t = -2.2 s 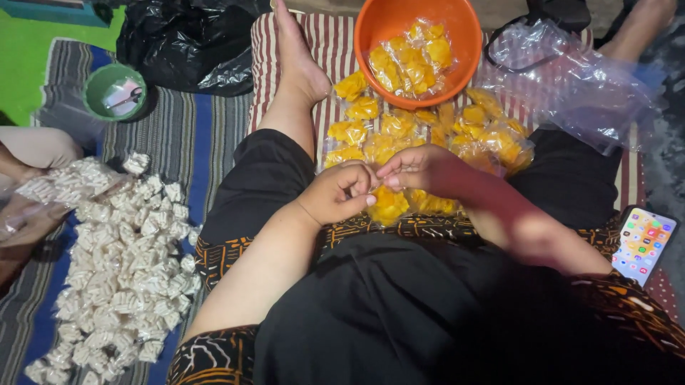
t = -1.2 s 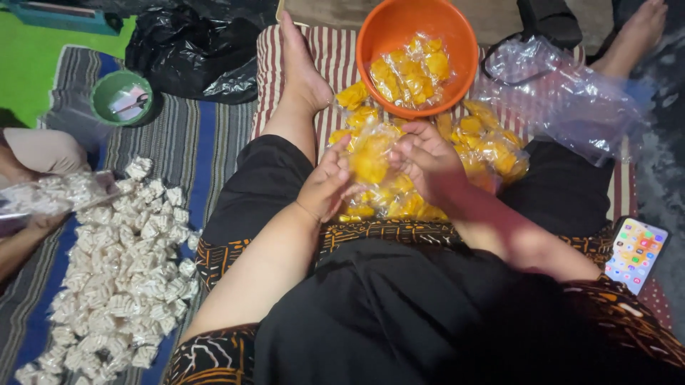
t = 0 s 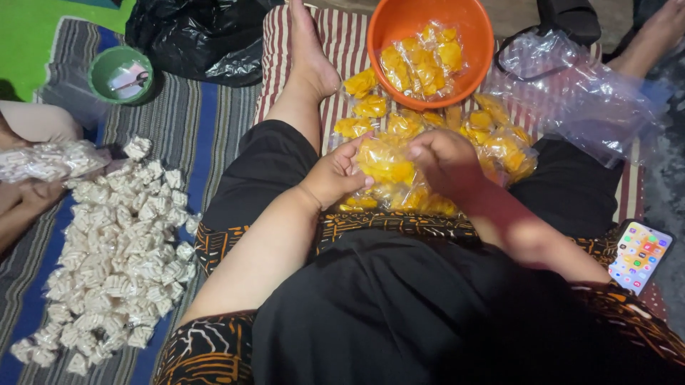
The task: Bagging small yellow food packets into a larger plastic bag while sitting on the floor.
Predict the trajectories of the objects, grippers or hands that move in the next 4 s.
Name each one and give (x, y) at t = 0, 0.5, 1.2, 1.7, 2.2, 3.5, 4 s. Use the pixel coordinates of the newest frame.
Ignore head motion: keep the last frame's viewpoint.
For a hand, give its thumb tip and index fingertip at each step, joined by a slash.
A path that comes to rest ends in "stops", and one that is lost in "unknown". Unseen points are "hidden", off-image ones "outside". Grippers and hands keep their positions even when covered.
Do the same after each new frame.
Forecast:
left hand: (374, 183)/(371, 132) (359, 163)/(365, 154) (357, 157)/(365, 148) (357, 155)/(364, 141) (347, 154)/(362, 138) (360, 171)/(344, 125) (331, 147)/(365, 135)
right hand: (413, 147)/(410, 146) (429, 127)/(420, 112) (400, 160)/(395, 150) (407, 160)/(396, 150) (423, 173)/(408, 174) (409, 176)/(413, 116) (404, 160)/(395, 154)

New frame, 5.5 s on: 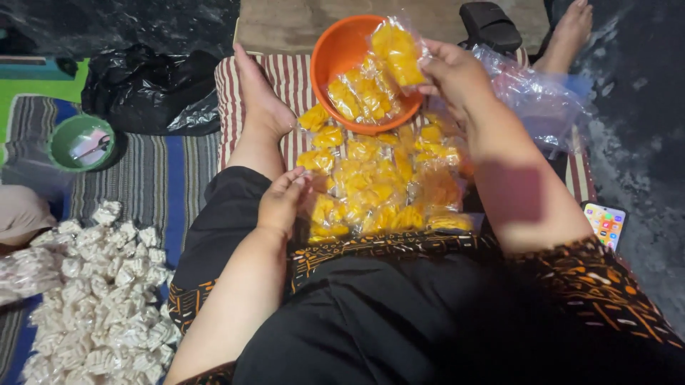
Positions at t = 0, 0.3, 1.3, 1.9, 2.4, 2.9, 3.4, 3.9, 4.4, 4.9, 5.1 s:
small clear packet of yellow food: (397, 53) (385, 67) stops
small clear packet of yellow food: (439, 185) (439, 185) (439, 185) (439, 185) (439, 185) (439, 185) (431, 178) (340, 178) (341, 191) stops
left hand: (300, 182)/(302, 169) (300, 184)/(304, 171) (285, 168)/(283, 158) (286, 171)/(283, 161) (285, 177)/(284, 168) (289, 177)/(284, 168) (288, 182)/(286, 169) (328, 190)/(324, 170) (333, 201)/(326, 183) (319, 176)/(321, 173) (314, 181)/(317, 180)
right hand: (427, 66)/(420, 44) (429, 107)/(435, 85) (496, 246)/(522, 213) (498, 246)/(521, 215) (510, 249)/(520, 247) (508, 238)/(509, 233) (436, 157)/(432, 154) (369, 172)/(372, 167) (375, 173)/(370, 167) (379, 172)/(374, 175) (375, 182)/(370, 176)

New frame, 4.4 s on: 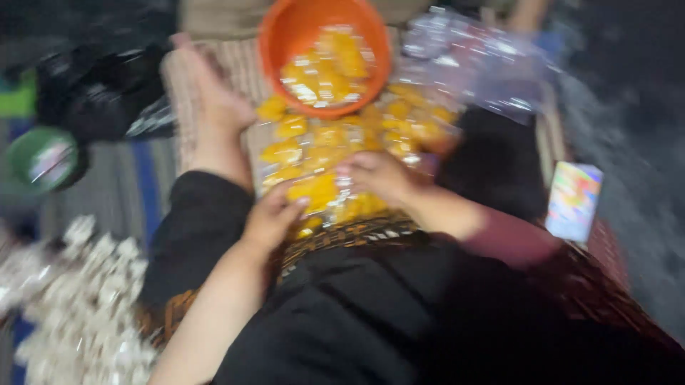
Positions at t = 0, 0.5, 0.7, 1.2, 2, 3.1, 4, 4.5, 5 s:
small clear packet of yellow food: (315, 191) (315, 190) (314, 194) (320, 200) (310, 189) (311, 193) (308, 206) (316, 223) (315, 223)
left hand: (308, 202)/(299, 185) (290, 180)/(292, 176) (286, 185)/(290, 183) (276, 182)/(283, 174) (296, 195)/(298, 177) (289, 187)/(298, 183) (287, 189)/(293, 193) (311, 202)/(314, 201) (311, 203)/(314, 199)
right hand: (345, 170)/(341, 164) (350, 168)/(346, 171) (346, 179)/(342, 173) (346, 192)/(343, 181) (343, 169)/(338, 160) (345, 173)/(339, 170) (332, 192)/(332, 198) (333, 217)/(330, 202) (334, 217)/(331, 204)

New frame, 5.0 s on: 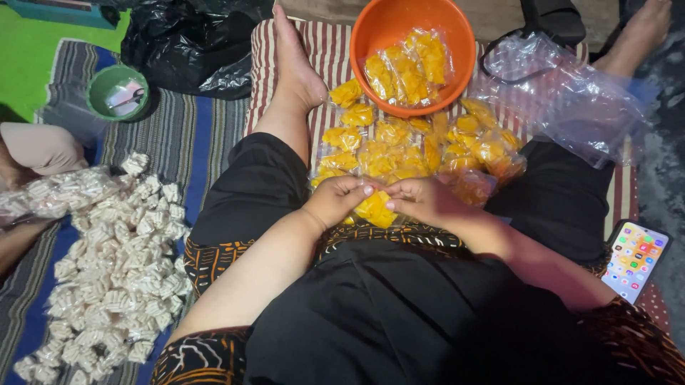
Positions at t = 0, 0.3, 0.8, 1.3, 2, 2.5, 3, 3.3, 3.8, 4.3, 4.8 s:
small clear packet of yellow food: (375, 207) (376, 208) (415, 114) (389, 37) stops
small clear packet of yellow food: (378, 159) (378, 159) (378, 159) (378, 159) (378, 159) (371, 164) (376, 175) (377, 163) (373, 164) (368, 154) (368, 156)
left hand: (373, 188)/(375, 185) (369, 187)/(373, 181) (313, 145)/(322, 136) (314, 145)/(322, 138) (326, 149)/(329, 139) (358, 180)/(356, 160) (357, 183)/(357, 160) (355, 180)/(351, 153) (347, 172)/(344, 149) (344, 170)/(338, 143) (342, 170)/(335, 142)
right hand: (389, 207)/(387, 194) (389, 208)/(387, 197) (435, 107)/(435, 102) (410, 66)/(399, 49) (404, 160)/(390, 144) (400, 164)/(397, 152) (402, 161)/(398, 158) (409, 148)/(404, 147) (399, 165)/(394, 158) (393, 176)/(390, 162) (402, 169)/(396, 161)

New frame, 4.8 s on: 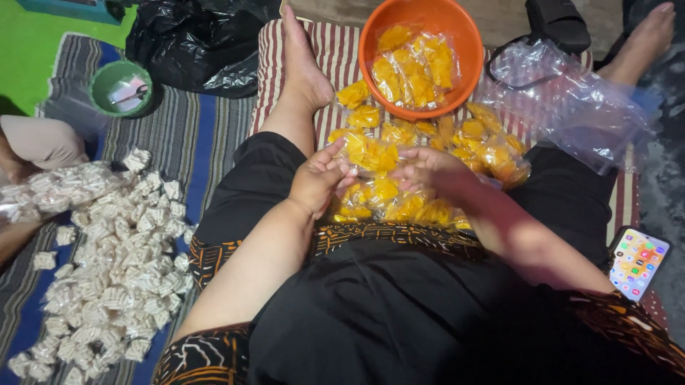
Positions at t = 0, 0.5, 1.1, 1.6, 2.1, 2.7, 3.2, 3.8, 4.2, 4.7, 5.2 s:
small clear packet of yellow food: (372, 154) (381, 157) (368, 181) (376, 199) (376, 201) (374, 213) (375, 207) (374, 215) (375, 215) (372, 221) (367, 204)
left hand: (346, 167)/(340, 139) (358, 177)/(355, 140) (367, 194)/(369, 164) (373, 206)/(384, 178) (374, 211)/(386, 180) (363, 198)/(374, 191) (363, 195)/(372, 184) (367, 190)/(379, 180) (371, 186)/(384, 178) (366, 195)/(373, 188) (338, 172)/(369, 172)
right hand: (406, 168)/(400, 160) (411, 156)/(408, 152) (409, 157)/(402, 144) (392, 180)/(390, 164) (392, 186)/(391, 174) (389, 192)/(392, 186) (388, 189)/(390, 182) (387, 190)/(389, 183) (386, 190)/(390, 184) (383, 196)/(385, 190) (381, 186)/(385, 183)

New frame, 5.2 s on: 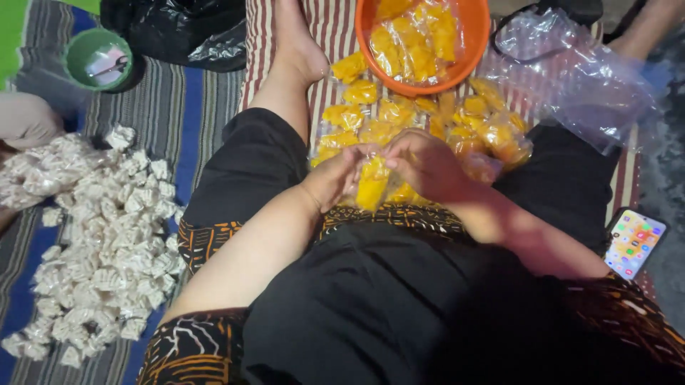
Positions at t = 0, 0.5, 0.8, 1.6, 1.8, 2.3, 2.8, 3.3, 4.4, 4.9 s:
small clear packet of yellow food: (372, 183) (367, 160) (364, 144) (382, 180) (381, 173) (385, 170) (383, 172) (385, 168) (381, 165) (380, 161)
left hand: (344, 150)/(374, 151) (342, 147)/(350, 140) (341, 138)/(342, 128) (366, 156)/(371, 154) (362, 150)/(368, 146) (359, 152)/(370, 136) (353, 158)/(361, 136) (367, 169)/(366, 136) (361, 176)/(361, 141) (350, 179)/(348, 134)
right hand: (388, 164)/(392, 161) (437, 112)/(434, 94) (375, 176)/(389, 122) (401, 145)/(396, 145) (393, 155)/(394, 153) (415, 158)/(405, 150) (427, 159)/(413, 162) (423, 155)/(409, 161) (404, 177)/(393, 160) (406, 174)/(403, 159)

